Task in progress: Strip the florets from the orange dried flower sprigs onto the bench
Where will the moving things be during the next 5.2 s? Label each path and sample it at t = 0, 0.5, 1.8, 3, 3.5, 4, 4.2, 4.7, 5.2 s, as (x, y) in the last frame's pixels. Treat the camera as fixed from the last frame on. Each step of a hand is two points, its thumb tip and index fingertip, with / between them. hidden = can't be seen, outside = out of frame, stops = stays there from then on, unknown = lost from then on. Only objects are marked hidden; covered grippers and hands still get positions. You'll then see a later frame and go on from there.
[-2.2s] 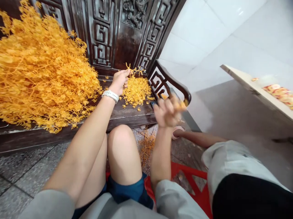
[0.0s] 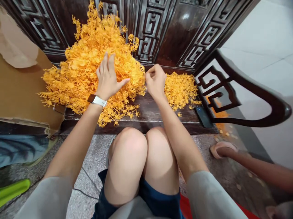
orange flower sprig: hidden hidden (217, 132) (168, 115) (167, 111) (167, 105) (165, 96) (157, 113) (181, 82)
left hand: (130, 81)/(117, 58) (131, 88)/(120, 65) (222, 124)/(202, 119) (180, 119)/(178, 119) (177, 100)/(173, 103) (170, 93)/(170, 99) (161, 85)/(162, 89) (168, 100)/(164, 102) (180, 79)/(171, 84)
right hand: (148, 70)/(147, 73) (128, 81)/(131, 77) (251, 124)/(226, 121) (179, 111)/(181, 106) (176, 96)/(175, 97) (177, 86)/(173, 97) (179, 90)/(177, 100) (226, 106)/(202, 93) (191, 102)/(182, 101)

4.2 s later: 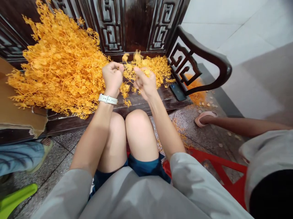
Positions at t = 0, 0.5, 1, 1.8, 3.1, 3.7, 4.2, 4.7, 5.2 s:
orange flower sprig: (128, 76) (129, 94) (135, 59) (137, 91) (140, 97) (142, 95) (143, 94) (134, 86) (128, 77)
left hand: (125, 68)/(125, 71) (135, 80)/(132, 82) (132, 57)/(132, 64) (149, 76)/(142, 78) (152, 81)/(141, 86) (156, 81)/(149, 83) (147, 79)/(147, 80) (132, 73)/(132, 74) (133, 67)/(131, 68)
right hand: (132, 66)/(137, 76) (166, 70)/(153, 65) (145, 74)/(141, 77) (144, 76)/(144, 78) (162, 69)/(150, 80) (158, 73)/(149, 78) (154, 75)/(148, 84) (138, 90)/(140, 100) (164, 70)/(165, 72)

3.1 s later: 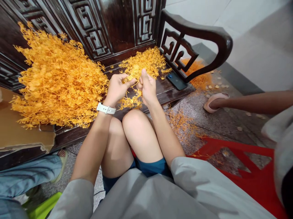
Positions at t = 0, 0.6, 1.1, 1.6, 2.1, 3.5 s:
orange flower sprig: (132, 96) (134, 93) (135, 92) (124, 86) (117, 78) (122, 80)
left hand: (140, 77)/(131, 85) (143, 76)/(138, 80) (136, 75)/(137, 76) (121, 74)/(122, 75) (119, 67)/(118, 69) (120, 72)/(122, 73)
right hand: (146, 62)/(139, 76) (144, 67)/(138, 74) (140, 70)/(138, 81) (122, 90)/(129, 100) (153, 62)/(156, 64) (122, 93)/(126, 101)

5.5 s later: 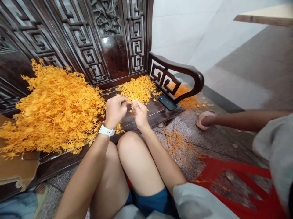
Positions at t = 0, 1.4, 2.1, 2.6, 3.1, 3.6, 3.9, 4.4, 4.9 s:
orange flower sprig: (126, 109) (111, 112) (109, 113) (114, 114) (111, 116) (110, 118) (113, 121) (124, 114) (129, 116)
left hand: (128, 103)/(132, 106) (111, 91)/(112, 95) (96, 84)/(107, 95) (101, 85)/(114, 99) (90, 89)/(93, 102) (86, 89)/(99, 104) (98, 91)/(112, 108) (128, 106)/(123, 107) (136, 111)/(129, 117)
right hand: (133, 98)/(135, 109) (135, 97)/(133, 102) (121, 100)/(121, 103) (122, 102)/(124, 104) (172, 110)/(180, 103) unknown

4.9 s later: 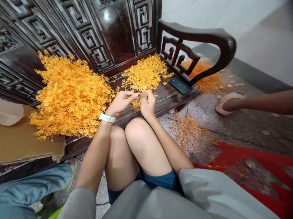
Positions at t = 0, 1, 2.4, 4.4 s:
orange flower sprig: (136, 102) (136, 95) (136, 100) hidden
left hand: (143, 95)/(137, 102) (142, 85)/(138, 90) (138, 98)/(136, 105) (114, 79)/(117, 87)

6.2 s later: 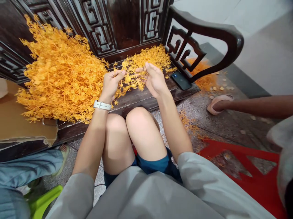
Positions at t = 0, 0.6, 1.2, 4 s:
orange flower sprig: (130, 79) (112, 84) (125, 90) (114, 77)
right hand: (145, 58)/(141, 72) (171, 90)/(167, 93) (135, 77)/(134, 78) (148, 57)/(154, 71)

